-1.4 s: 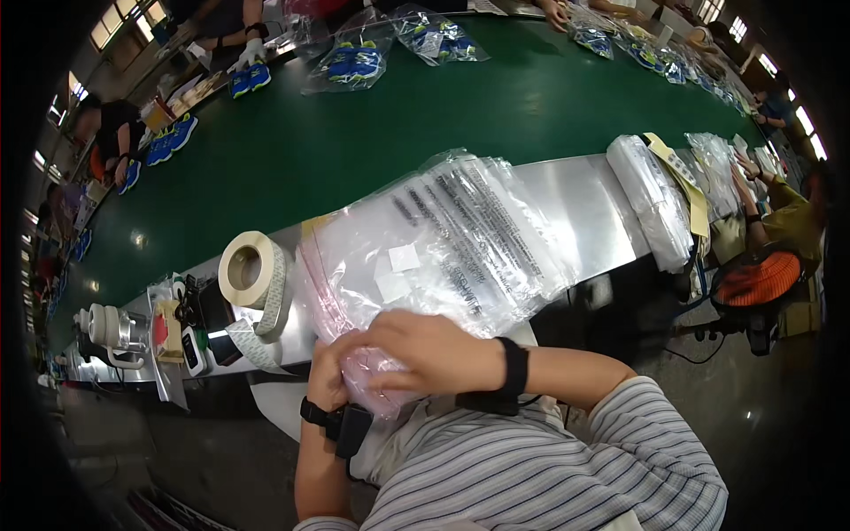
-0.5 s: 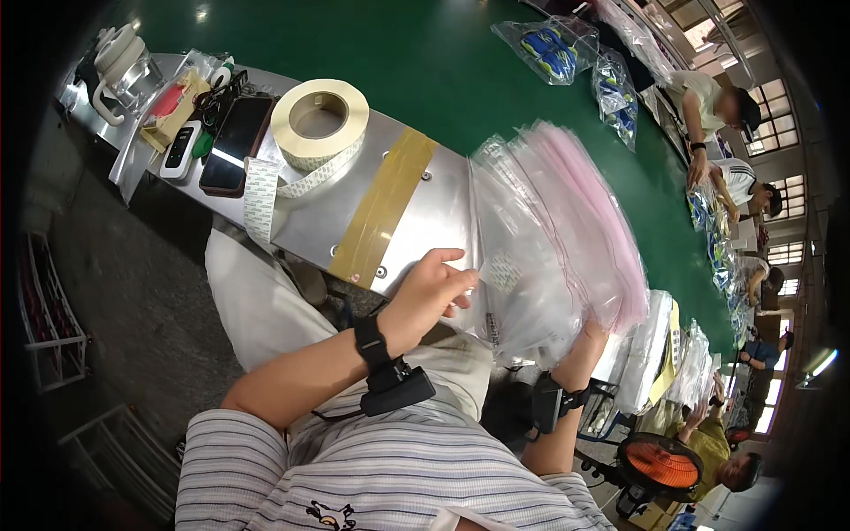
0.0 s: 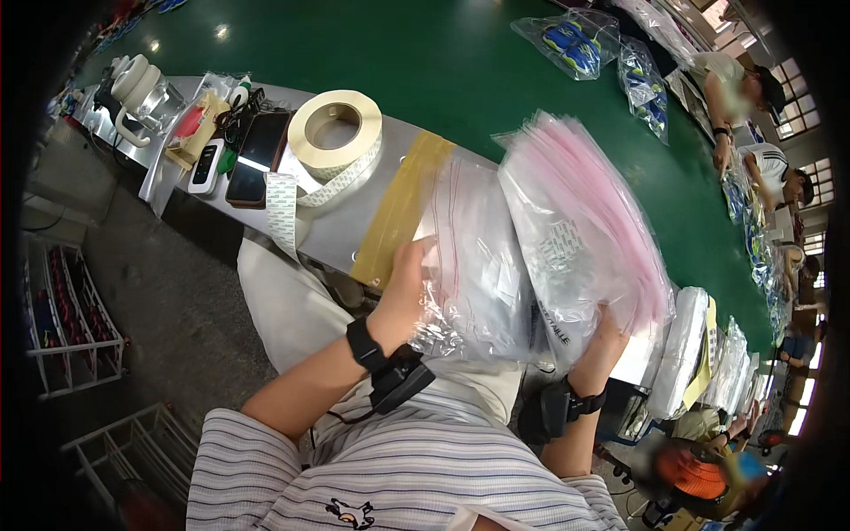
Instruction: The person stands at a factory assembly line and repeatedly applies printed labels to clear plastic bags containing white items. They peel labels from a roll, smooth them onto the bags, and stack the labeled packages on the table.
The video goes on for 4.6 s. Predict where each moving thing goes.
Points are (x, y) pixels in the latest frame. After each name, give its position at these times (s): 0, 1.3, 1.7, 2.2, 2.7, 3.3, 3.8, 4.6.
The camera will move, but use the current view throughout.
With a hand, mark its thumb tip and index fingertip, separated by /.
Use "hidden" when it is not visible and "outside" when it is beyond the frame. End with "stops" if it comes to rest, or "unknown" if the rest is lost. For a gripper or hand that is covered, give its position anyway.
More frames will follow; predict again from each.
loose stack of clear zip bags: (545, 250) (539, 261) (575, 253) (711, 109) outside outside outside outside
left hand: (440, 279)/(440, 256) (454, 271)/(455, 249) (479, 269)/(483, 264) (517, 15)/(521, 28) outside outside outside outside
right hand: (605, 308)/(601, 294) (526, 307)/(552, 271) (532, 301)/(557, 267) (596, 309)/(621, 289) (579, 323)/(611, 292) (574, 327)/(606, 284) (582, 318)/(600, 282) (578, 307)/(591, 275)

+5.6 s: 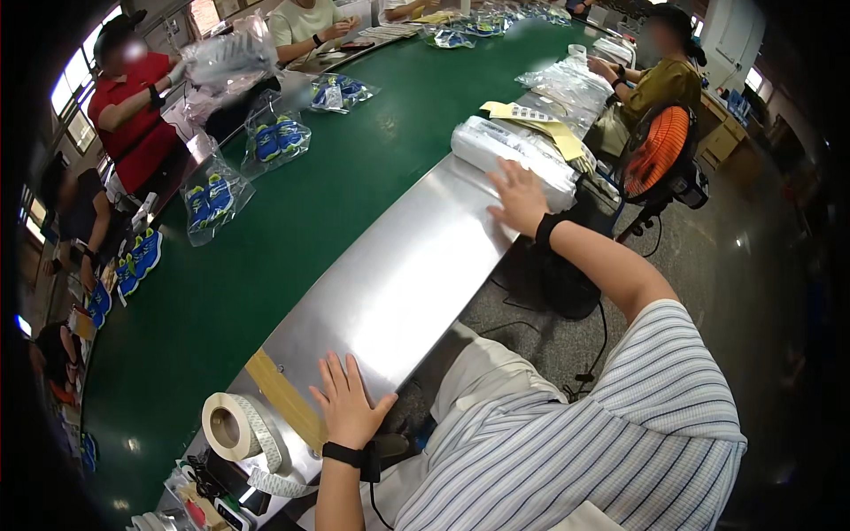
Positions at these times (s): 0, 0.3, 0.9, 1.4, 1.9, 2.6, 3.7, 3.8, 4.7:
bundle of printed clear zip bags: (511, 159) (503, 166) (349, 310) (360, 288) (364, 301) (371, 285) (366, 323) (368, 336) (353, 342)
left hand: (392, 399)/(345, 357) (392, 400)/(346, 362) (312, 343)/(328, 326) (317, 335)/(333, 314) (314, 342)/(333, 319) (318, 338)/(344, 312) (311, 357)/(328, 330) (318, 355)/(343, 337) (325, 338)/(320, 335)
right hand: (492, 211)/(493, 177) (505, 196)/(520, 168) (344, 351)/(323, 337) (359, 341)/(366, 334) (446, 317)/(468, 305) (357, 327)/(348, 324) (333, 332)/(318, 323) (333, 340)/(319, 330) (326, 299)/(316, 275)

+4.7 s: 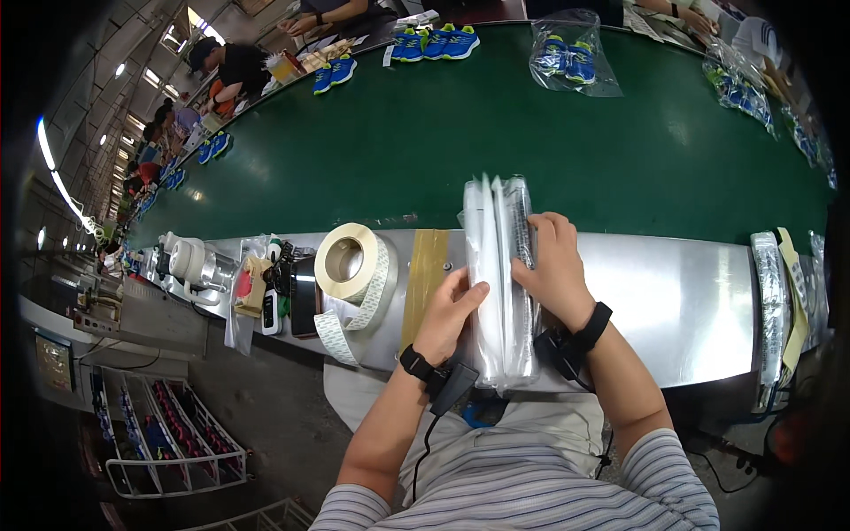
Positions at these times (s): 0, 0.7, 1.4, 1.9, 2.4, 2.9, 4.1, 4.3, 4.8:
bundle of printed clear zip bags: (501, 281) (503, 278) (498, 277) (504, 286) (501, 281) (490, 276) (549, 271) (596, 266) (607, 289)
left hand: (485, 285)/(483, 271) (519, 309)/(471, 247) (506, 312)/(464, 261) (486, 305)/(476, 274) (455, 306)/(458, 279) (435, 309)/(449, 274) (416, 277)/(459, 265) (423, 271)/(472, 263) (455, 327)/(479, 291)
right hand: (519, 255)/(532, 225) (506, 258)/(498, 246) (491, 278)/(517, 270) (506, 278)/(528, 278) (531, 250)/(518, 247) (538, 247)/(527, 243) (617, 186)/(580, 185) (640, 147)/(590, 145) (775, 205)/(742, 172)

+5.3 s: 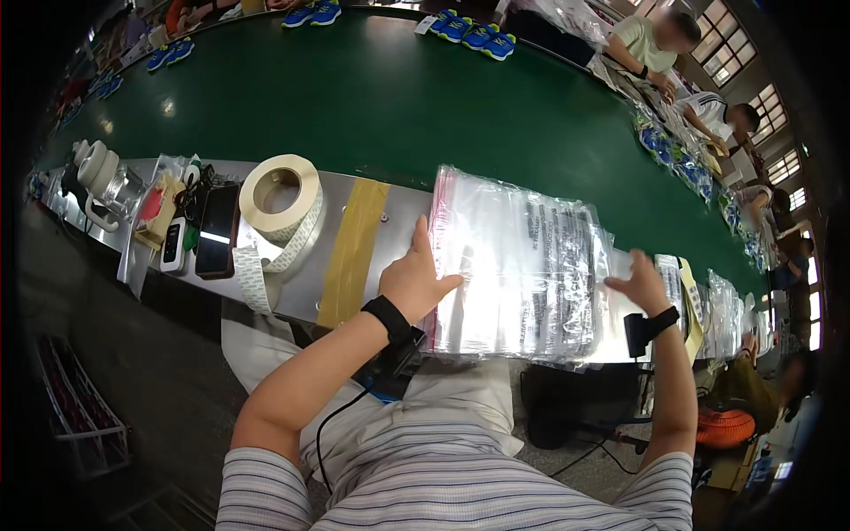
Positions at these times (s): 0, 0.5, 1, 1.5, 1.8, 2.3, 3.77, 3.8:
left hand: (457, 281)/(418, 222) (455, 286)/(443, 237) (487, 315)/(482, 246) (500, 290)/(496, 243) (505, 286)/(502, 239) (472, 267)/(449, 217) (275, 237)/(306, 240) (306, 270)/(331, 273)
right hand: (607, 275)/(631, 250) (474, 219)/(485, 188) (525, 202)/(529, 187) (566, 207)/(568, 207) (557, 185)/(565, 164) (545, 207)/(554, 205) (397, 313)/(381, 310) (398, 298)/(381, 294)

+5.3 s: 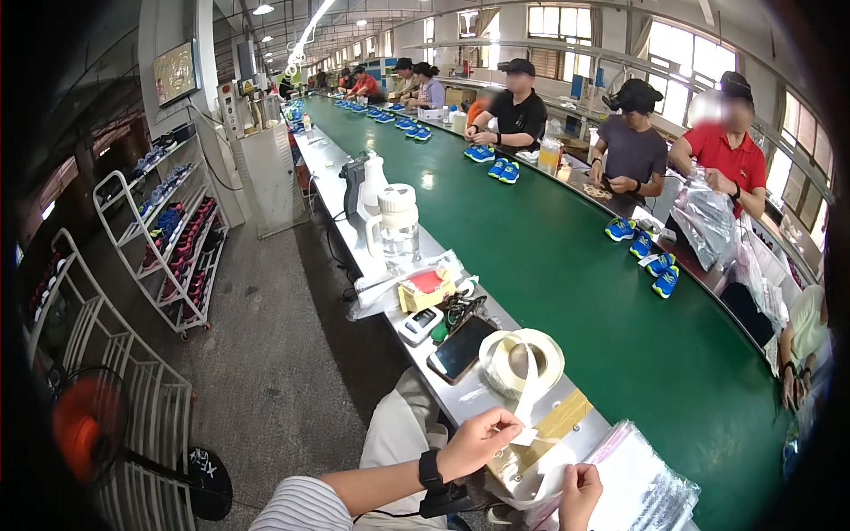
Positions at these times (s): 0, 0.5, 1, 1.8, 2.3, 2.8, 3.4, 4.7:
left hand: (521, 434)/(523, 433) (552, 516)/(569, 484) (547, 529)/(569, 502) outside/(577, 491) (548, 524)/(571, 492) (634, 487)/(633, 503) (620, 472)/(624, 490) outside/(649, 507)
right hand: (566, 469)/(563, 474) (611, 495)/(612, 494) (595, 499)/(601, 503) (582, 495)/(594, 502) (623, 503)/(614, 507) (612, 512)/(613, 504) (602, 523)/(624, 506) outside

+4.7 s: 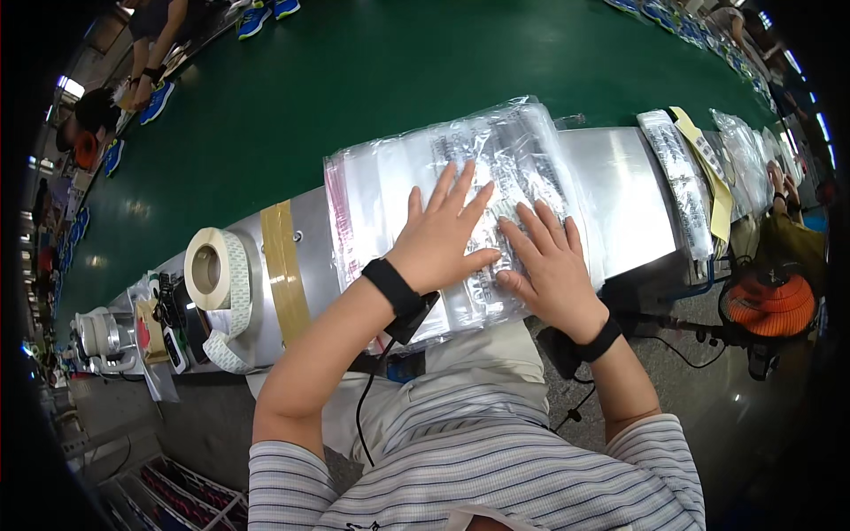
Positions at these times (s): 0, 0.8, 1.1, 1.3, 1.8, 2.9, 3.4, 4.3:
roll of labels: (214, 269) (240, 230) (217, 277) (213, 272) (207, 274) (216, 270) stops
left hand: (494, 255)/(484, 187) (301, 355)/(302, 345) (261, 364)/(271, 350) (223, 331)/(233, 317) (312, 367)/(289, 353) (417, 330)/(387, 282) (409, 323)/(382, 286) (395, 354)/(373, 294)
right hand: (508, 276)/(515, 223) (354, 375)/(329, 364) (335, 410)/(333, 395) (332, 398)/(330, 399) (329, 340)/(331, 337) (387, 251)/(393, 235) (422, 219)/(426, 219) (388, 268)/(402, 259)

